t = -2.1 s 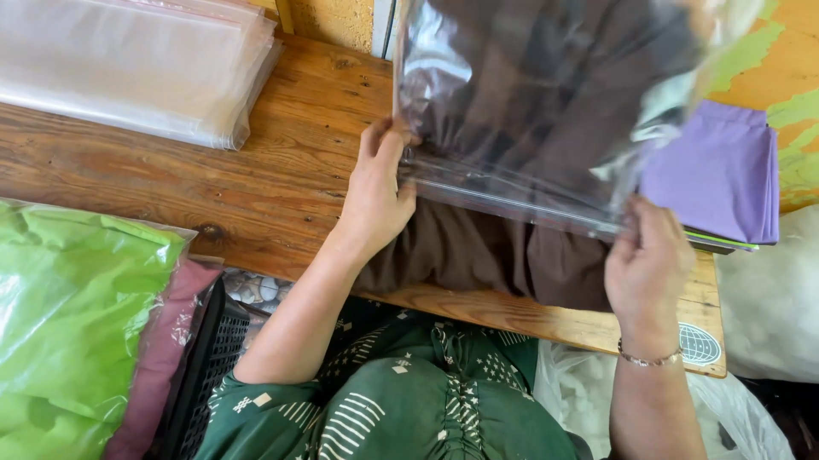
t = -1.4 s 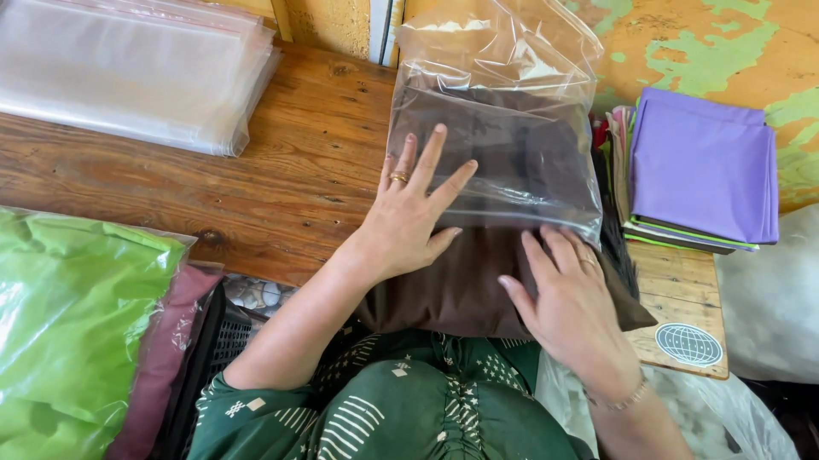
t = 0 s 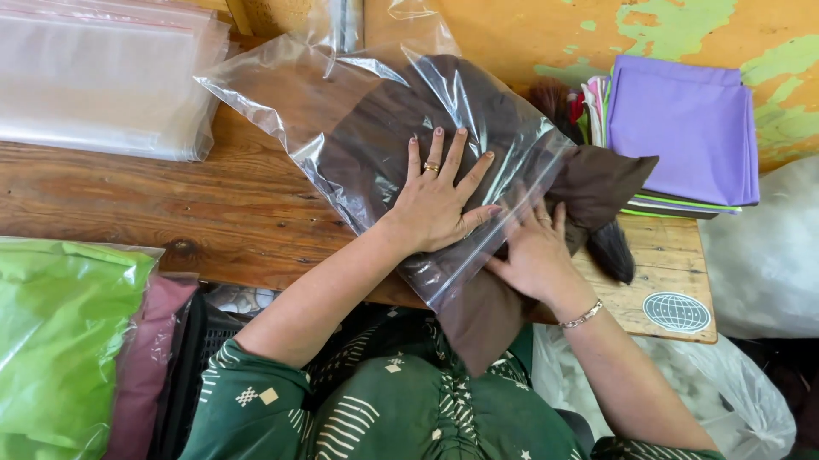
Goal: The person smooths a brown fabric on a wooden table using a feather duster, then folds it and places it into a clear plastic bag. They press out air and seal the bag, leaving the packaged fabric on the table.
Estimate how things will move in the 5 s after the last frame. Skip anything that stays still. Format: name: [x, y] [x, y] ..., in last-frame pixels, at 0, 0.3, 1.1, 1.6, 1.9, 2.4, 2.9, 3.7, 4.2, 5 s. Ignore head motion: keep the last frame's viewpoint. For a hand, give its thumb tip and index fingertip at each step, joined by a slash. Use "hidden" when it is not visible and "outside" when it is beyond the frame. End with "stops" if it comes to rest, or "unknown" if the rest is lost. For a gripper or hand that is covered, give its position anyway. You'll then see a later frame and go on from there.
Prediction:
brown fabric cushion: [454, 198] [449, 187] [443, 206] [447, 196] [443, 191] [415, 181] [415, 182] [367, 150] [349, 136] [455, 186]
clear plastic zip bag: [397, 147] [387, 141] [361, 159] [360, 147] [362, 142] [355, 144] [367, 154] [349, 145] [361, 151] [455, 186]
left hand: [499, 211]/[493, 154] [508, 204]/[490, 157] [527, 187]/[510, 139] [503, 178]/[500, 175] [501, 159]/[500, 159] [525, 196]/[532, 183] [519, 174]/[515, 117] [530, 183]/[523, 126] [512, 167]/[500, 117] [509, 200]/[499, 135]
right hand: [474, 261]/[495, 200] [488, 226]/[506, 170] [579, 208]/[580, 187] [575, 173]/[609, 161] [573, 167]/[594, 172] [481, 240]/[483, 206] [486, 253]/[523, 184] [485, 236]/[504, 180] [508, 219]/[525, 172] [499, 282]/[514, 222]

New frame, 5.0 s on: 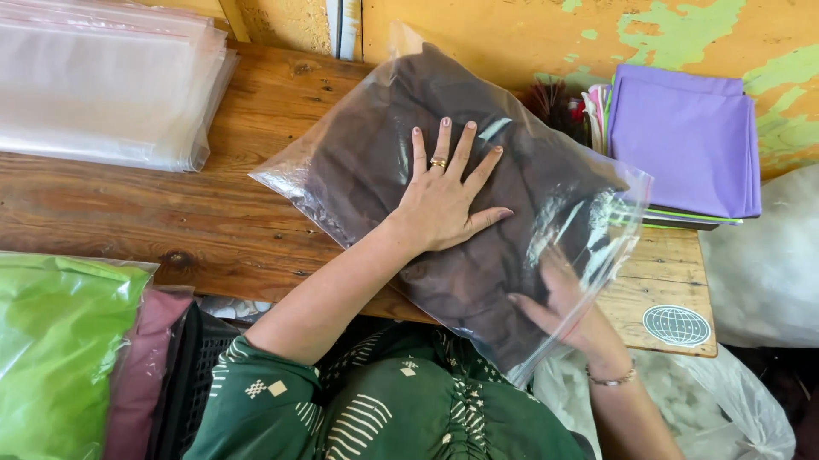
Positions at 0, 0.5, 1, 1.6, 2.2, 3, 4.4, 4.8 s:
brown fabric cushion: [454, 198] [390, 156] [443, 194] [405, 170] [410, 184] [413, 181] [416, 187] [421, 192]
clear plastic zip bag: [454, 198] [417, 181] [434, 194] [425, 183] [423, 189] stops
left hand: [509, 213]/[499, 148] [506, 209]/[503, 141] [484, 197]/[465, 140] [496, 209]/[485, 148] [485, 199]/[465, 152] [484, 188]/[467, 144] [503, 218]/[507, 153] [500, 223]/[489, 154]
right hand: [499, 296]/[514, 235] [459, 286]/[465, 260] [547, 273]/[540, 240] [506, 243]/[506, 226] [523, 209]/[517, 212] [506, 204]/[549, 154] [488, 257]/[494, 223] [560, 200]/[574, 163]

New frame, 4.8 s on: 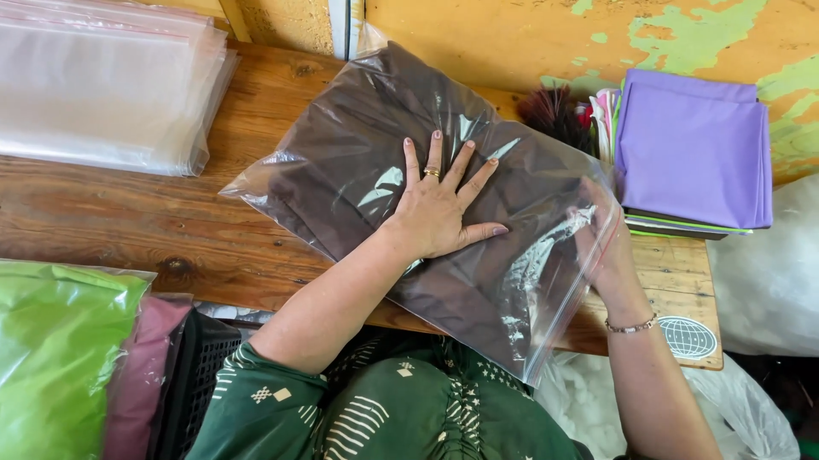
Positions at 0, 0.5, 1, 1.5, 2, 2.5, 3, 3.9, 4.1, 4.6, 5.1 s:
brown fabric cushion: [425, 198] [419, 197] [412, 194] [410, 197] [409, 193] [405, 193] [412, 194] [427, 217] [426, 223] [427, 240] [430, 216]
clear plastic zip bag: [431, 198] [429, 197] [424, 196] [425, 199] [424, 197] [423, 195] [429, 198] [446, 220] [441, 224] [437, 239] [442, 214]
left hand: [505, 233]/[495, 161] [507, 233]/[499, 164] [505, 228]/[492, 164] [504, 227]/[492, 164] [502, 227]/[490, 164] [498, 224]/[488, 162] [500, 226]/[490, 162] [458, 238]/[441, 167] [449, 258]/[425, 192] [450, 233]/[426, 171] [455, 211]/[435, 160]
right hand: [566, 209]/[583, 171] [517, 188]/[520, 151] [528, 301]/[524, 271] [548, 353]/[539, 358] [510, 346]/[516, 343] [518, 352]/[527, 353] [513, 353]/[524, 367] [557, 367]/[562, 355] [562, 372]/[554, 359] [534, 311]/[562, 248] [478, 274]/[491, 228]

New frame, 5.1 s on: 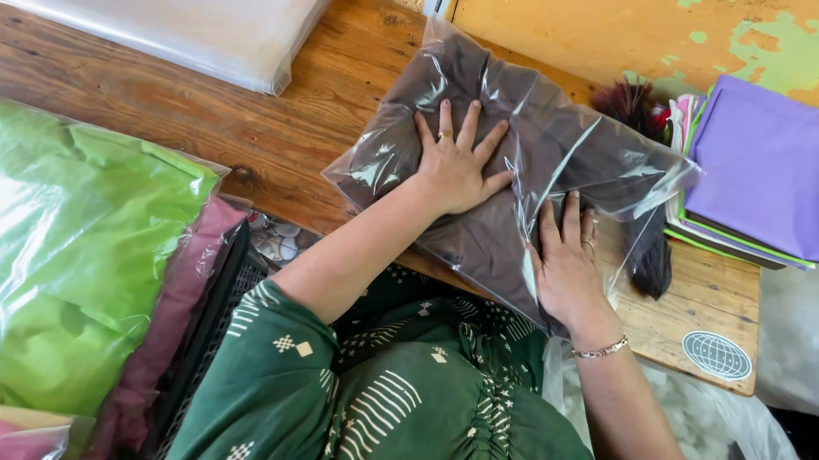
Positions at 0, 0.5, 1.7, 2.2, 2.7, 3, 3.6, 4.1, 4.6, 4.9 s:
brown fabric cushion: [486, 179] [490, 194] [464, 169] [462, 168] [462, 166] [457, 168] [455, 163] [458, 160] [444, 160] [444, 159]
clear plastic zip bag: [499, 179] [500, 194] [476, 170] [475, 168] [469, 166] [463, 168] [465, 164] [470, 162] [454, 162] [449, 160]
left hand: [513, 178]/[503, 126] [485, 170]/[482, 131] [536, 136]/[530, 66] [494, 106]/[486, 93] [480, 88]/[467, 54] [514, 155]/[500, 97] [504, 188]/[503, 118] [499, 176]/[501, 121] [559, 147]/[546, 89] [555, 171]/[547, 116]
right hand: [523, 243]/[545, 202] [547, 253]/[570, 214] [499, 162]/[511, 123] [522, 184]/[513, 121] [577, 140]/[606, 112] [574, 164]/[584, 148] [457, 252]/[489, 193] [455, 270]/[484, 205] [575, 225]/[599, 213] [586, 233]/[594, 239]

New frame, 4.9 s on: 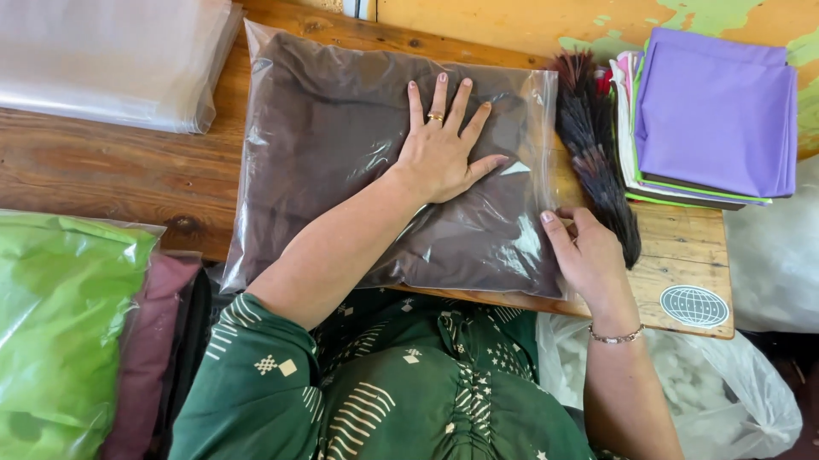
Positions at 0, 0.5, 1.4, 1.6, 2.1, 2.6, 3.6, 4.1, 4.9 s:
left hand: [506, 160]/[489, 103] [504, 167]/[488, 108] [502, 171]/[488, 109] [503, 170]/[488, 110] [508, 165]/[491, 109] [517, 181]/[492, 109] [510, 170]/[489, 105] stops
right hand: [549, 216]/[559, 217] [584, 203]/[598, 190] [542, 259]/[554, 258] [527, 257]/[536, 235] [505, 269]/[493, 257] [512, 276]/[507, 272] [556, 277]/[567, 267] [570, 268]/[580, 252] [482, 227]/[515, 174]

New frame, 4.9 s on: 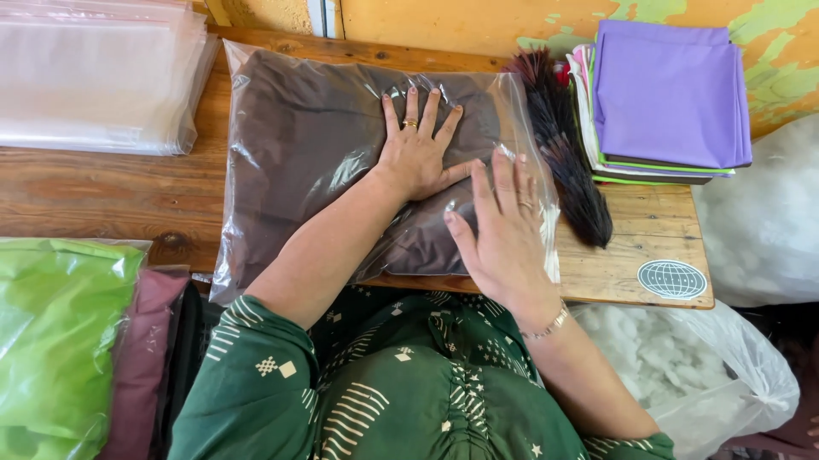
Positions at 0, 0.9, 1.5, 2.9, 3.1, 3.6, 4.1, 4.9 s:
left hand: [477, 165]/[459, 107] [459, 146]/[454, 102] [413, 197]/[390, 148] [396, 216]/[377, 157] [425, 184]/[413, 105] [390, 99]/[372, 69] [395, 103]/[374, 71] [382, 102]/[362, 68]
right hand: [450, 215]/[476, 162] [435, 211]/[463, 166] [439, 209]/[464, 163] [392, 136]/[412, 99] [398, 146]/[414, 100] [391, 135]/[409, 96] [415, 111]/[435, 69] [416, 127]/[438, 85]

